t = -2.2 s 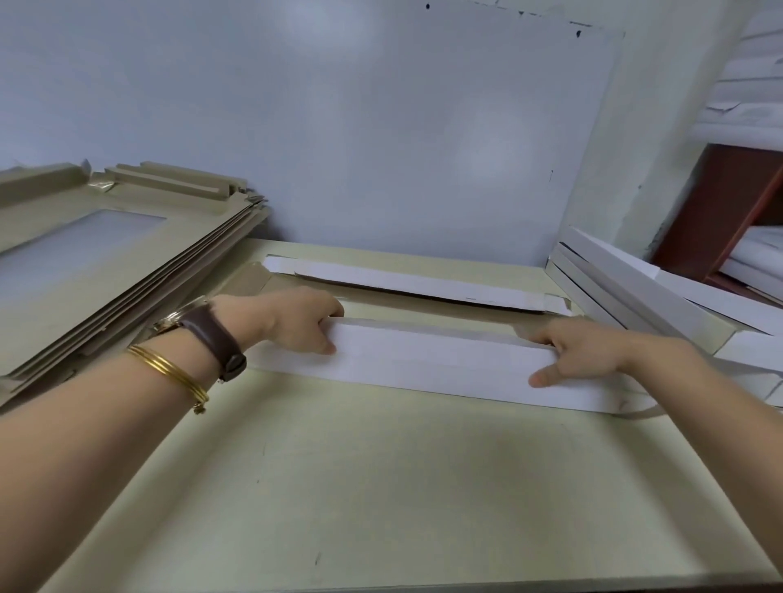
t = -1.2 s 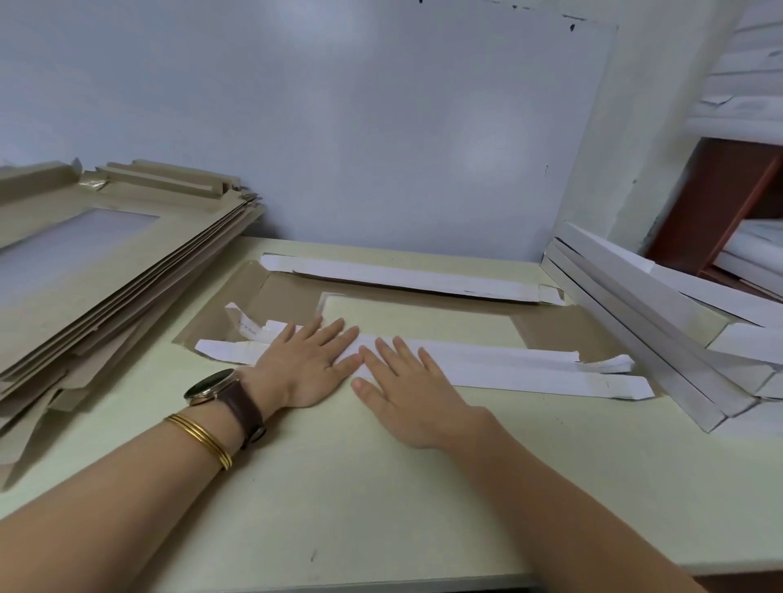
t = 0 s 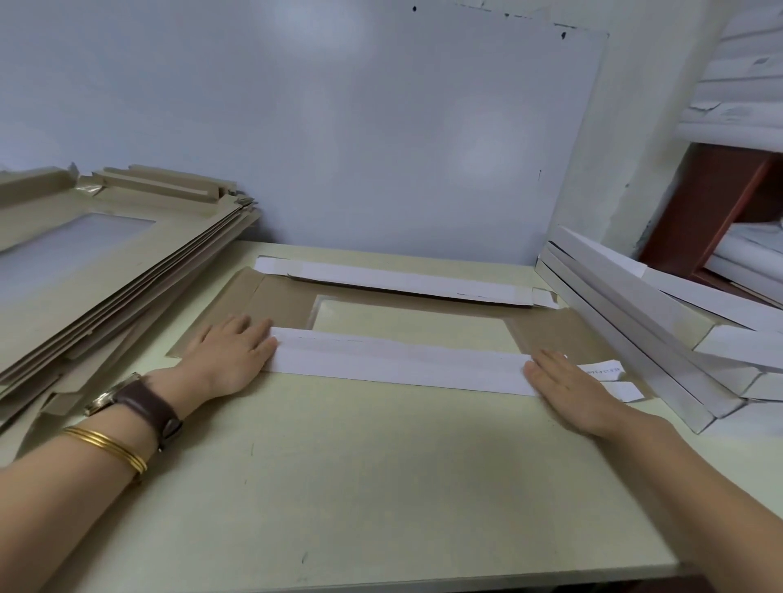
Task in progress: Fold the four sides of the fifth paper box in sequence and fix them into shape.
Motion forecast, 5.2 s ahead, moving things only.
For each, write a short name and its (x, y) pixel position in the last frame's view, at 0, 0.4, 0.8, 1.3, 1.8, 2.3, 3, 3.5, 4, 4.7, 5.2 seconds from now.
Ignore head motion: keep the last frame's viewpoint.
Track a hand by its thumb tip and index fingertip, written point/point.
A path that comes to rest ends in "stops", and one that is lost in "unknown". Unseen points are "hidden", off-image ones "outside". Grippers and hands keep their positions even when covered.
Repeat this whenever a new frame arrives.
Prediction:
left hand: (268, 334)/(271, 323) (286, 315)/(285, 310) (285, 351)/(264, 339) (285, 368)/(301, 331) (379, 367)/(384, 341) (348, 370)/(348, 337) (265, 359)/(270, 329) (262, 365)/(285, 337) (321, 389)/(325, 369) (291, 361)/(251, 375) (282, 353)/(247, 359)
right hand: (528, 365)/(528, 367) (529, 351)/(527, 370) (538, 358)/(524, 352) (535, 389)/(519, 365) (380, 376)/(380, 344) (442, 388)/(431, 358) (553, 400)/(556, 367) (548, 400)/(542, 369) (504, 409)/(493, 393) (534, 373)/(558, 400) (543, 372)/(581, 395)

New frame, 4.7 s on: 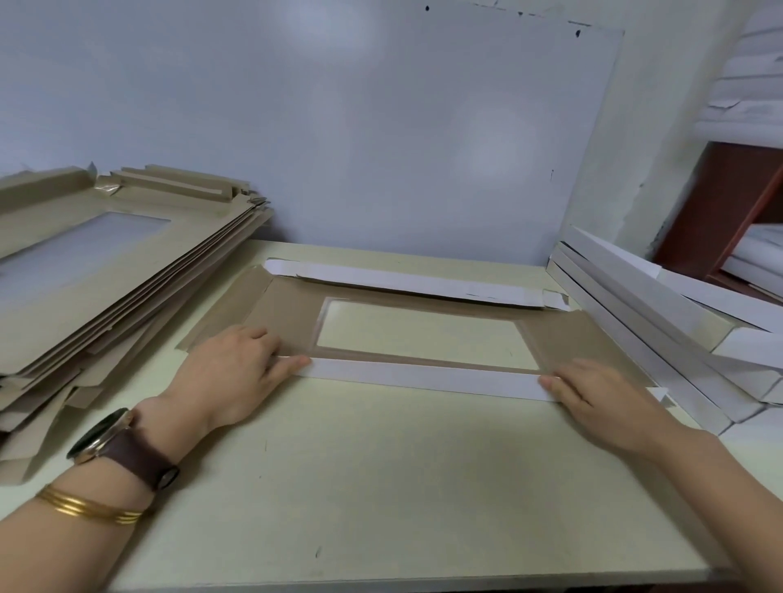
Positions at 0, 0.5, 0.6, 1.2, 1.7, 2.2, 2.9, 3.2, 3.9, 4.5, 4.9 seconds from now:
brown and white cardboard box blank with window: (423, 335) (423, 338) (422, 338) (422, 336) (423, 335) (420, 333) (418, 333) (420, 333) (418, 320) (399, 318) (401, 320)
left hand: (304, 358)/(264, 371) (295, 350)/(260, 356) (298, 349)/(244, 365) (300, 345)/(278, 354) (345, 356)/(370, 334) (350, 357)/(350, 330) (300, 341)/(299, 318) (304, 331)/(298, 313) (409, 375)/(414, 350) (419, 375)/(397, 358) (397, 383)/(380, 357)
right hand: (546, 374)/(570, 402) (555, 373)/(594, 397) (553, 374)/(594, 395) (548, 374)/(565, 389) (424, 378)/(420, 342) (443, 383)/(447, 348) (540, 386)/(533, 357) (533, 390)/(530, 361) (428, 393)/(430, 396) (429, 371)/(454, 399) (486, 373)/(480, 366)

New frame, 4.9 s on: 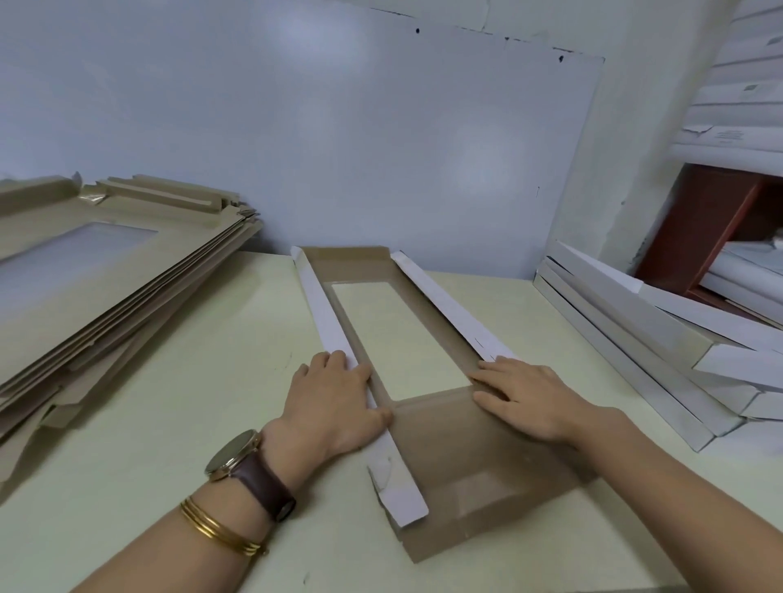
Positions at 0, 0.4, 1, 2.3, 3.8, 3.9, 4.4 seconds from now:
brown and white cardboard box blank with window: (391, 335) (396, 334) (407, 328) (408, 328) (406, 321) stops
left hand: (388, 399)/(371, 373) (372, 385)/(358, 366) (351, 358)/(353, 354) (329, 387)/(353, 345) (359, 412)/(373, 377) (361, 376)/(363, 351) (399, 389)/(404, 347)
right hand: (476, 388)/(470, 381) (486, 395)/(490, 371) (471, 391)/(488, 393) (498, 480)/(480, 409) (490, 392)/(493, 394) (489, 386)/(486, 368) (421, 381)/(420, 344)

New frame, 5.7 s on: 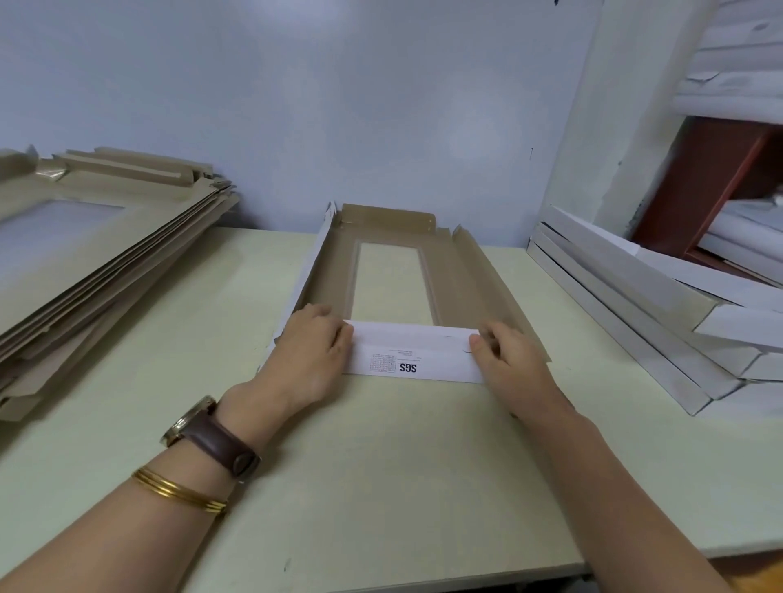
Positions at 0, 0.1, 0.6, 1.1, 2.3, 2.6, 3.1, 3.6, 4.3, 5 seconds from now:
left hand: (342, 319)/(325, 351) (333, 321)/(322, 350) (340, 324)/(350, 303) (385, 369)/(396, 343) (386, 396)/(348, 370) (367, 390)/(344, 375) (370, 365)/(364, 363) (392, 370)/(389, 365) (359, 357)/(384, 343) (392, 376)/(384, 334)
right hand: (476, 336)/(482, 357) (476, 335)/(476, 338) (490, 335)/(488, 315) (429, 367)/(427, 343) (463, 395)/(480, 340) (464, 397)/(462, 349) (470, 372)/(462, 382) (460, 378)/(444, 372) (444, 359)/(416, 348) (383, 383)/(392, 339)

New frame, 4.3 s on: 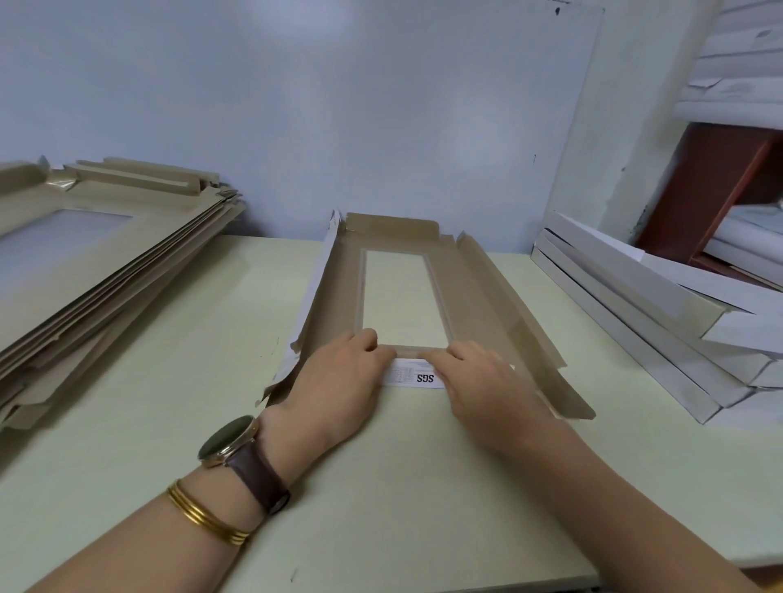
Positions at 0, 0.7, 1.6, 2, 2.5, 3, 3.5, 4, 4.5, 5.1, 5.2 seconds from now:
brown and white cardboard box blank with window: (400, 300) (399, 301) (399, 302) (402, 304) (395, 304) (402, 317) (394, 331) (400, 319) (379, 309) (415, 309) (418, 306)
left hand: (364, 366)/(389, 351) (397, 384)/(389, 342) (403, 385)/(377, 341) (384, 353)/(361, 365) (419, 377)/(388, 359) (343, 420)/(359, 353) (245, 406)/(317, 358) (318, 335)/(346, 319) (387, 339)/(369, 351) (376, 347)/(375, 320) (381, 346)/(379, 330)
right hand: (449, 368)/(421, 356) (388, 392)/(397, 347) (479, 368)/(468, 348) (446, 382)/(457, 398) (448, 347)/(447, 368) (465, 356)/(455, 315) (480, 376)/(460, 300) (438, 368)/(464, 325) (397, 336)/(410, 344) (447, 368)/(449, 340) (448, 367)/(450, 339)

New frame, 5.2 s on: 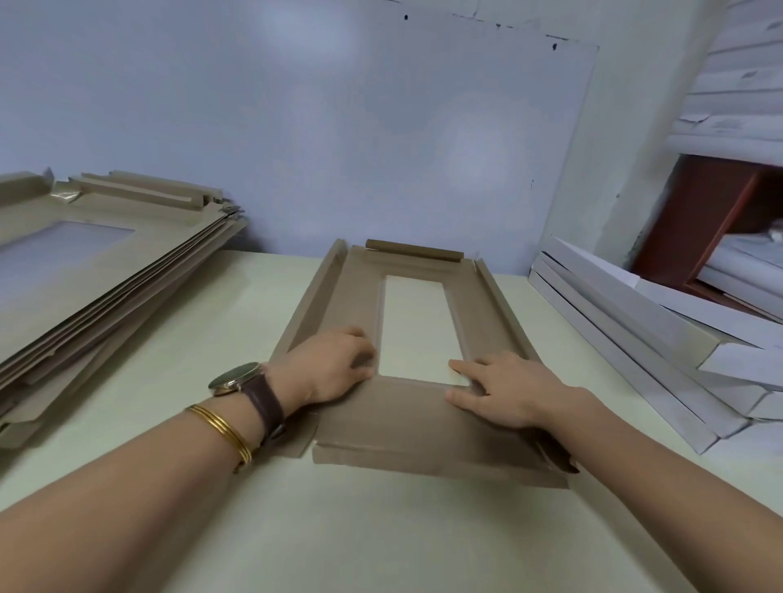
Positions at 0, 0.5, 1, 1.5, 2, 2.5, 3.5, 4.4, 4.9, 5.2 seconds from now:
left hand: (380, 366)/(377, 349) (301, 497)/(380, 405) (335, 447)/(374, 387) (352, 403)/(333, 416) (348, 365)/(326, 370) (377, 388)/(399, 359) (373, 388)/(355, 347) (389, 394)/(368, 357) (357, 372)/(352, 342) (362, 403)/(368, 393)
right hand: (446, 389)/(448, 360) (491, 439)/(471, 389) (516, 475)/(487, 400) (517, 415)/(518, 429) (501, 397)/(523, 399) (478, 381)/(461, 359) (446, 403)/(446, 366) (476, 390)/(483, 393) (494, 378)/(516, 375) (499, 390)/(489, 382)

